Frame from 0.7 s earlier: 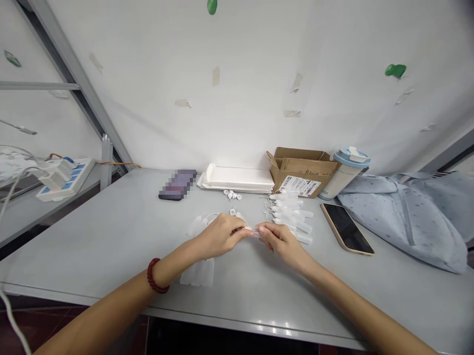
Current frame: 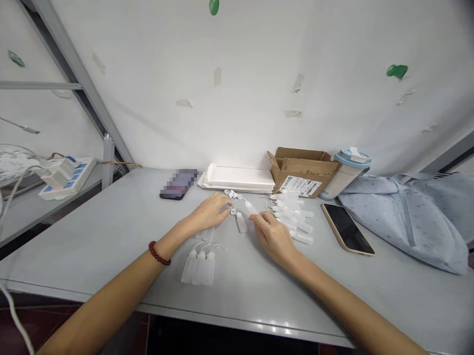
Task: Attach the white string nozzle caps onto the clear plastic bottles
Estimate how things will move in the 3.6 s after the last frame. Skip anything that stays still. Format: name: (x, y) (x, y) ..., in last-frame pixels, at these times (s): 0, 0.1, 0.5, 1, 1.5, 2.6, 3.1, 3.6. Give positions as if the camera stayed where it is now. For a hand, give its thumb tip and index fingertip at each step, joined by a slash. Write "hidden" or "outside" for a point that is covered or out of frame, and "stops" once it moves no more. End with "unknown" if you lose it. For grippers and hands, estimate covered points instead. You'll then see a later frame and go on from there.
clear plastic bottle with white string cap: (250, 210) (250, 210) (250, 216) (281, 210) hidden hidden hidden hidden
clear plastic bottle with white string cap: (241, 223) (241, 223) (243, 224) (279, 218) hidden hidden hidden hidden
clear plastic bottle with white string cap: (209, 269) (209, 269) (209, 269) (209, 269) (209, 269) (210, 267) (233, 250) (251, 230)
small white cap: hidden hidden hidden hidden hidden hidden (221, 201) (237, 218)
left hand: (228, 209)/(234, 207) (231, 212)/(237, 210) (234, 218)/(240, 219) (233, 211)/(234, 211) (229, 201)/(227, 200) (232, 200)/(228, 188) (234, 202)/(230, 193) (242, 223)/(241, 216)
right hand: (258, 222)/(250, 220) (251, 226)/(247, 221) (245, 231)/(247, 224) (275, 212)/(275, 205) (288, 209)/(290, 205) (218, 306)/(206, 275) (235, 269)/(231, 265) (252, 245)/(245, 244)

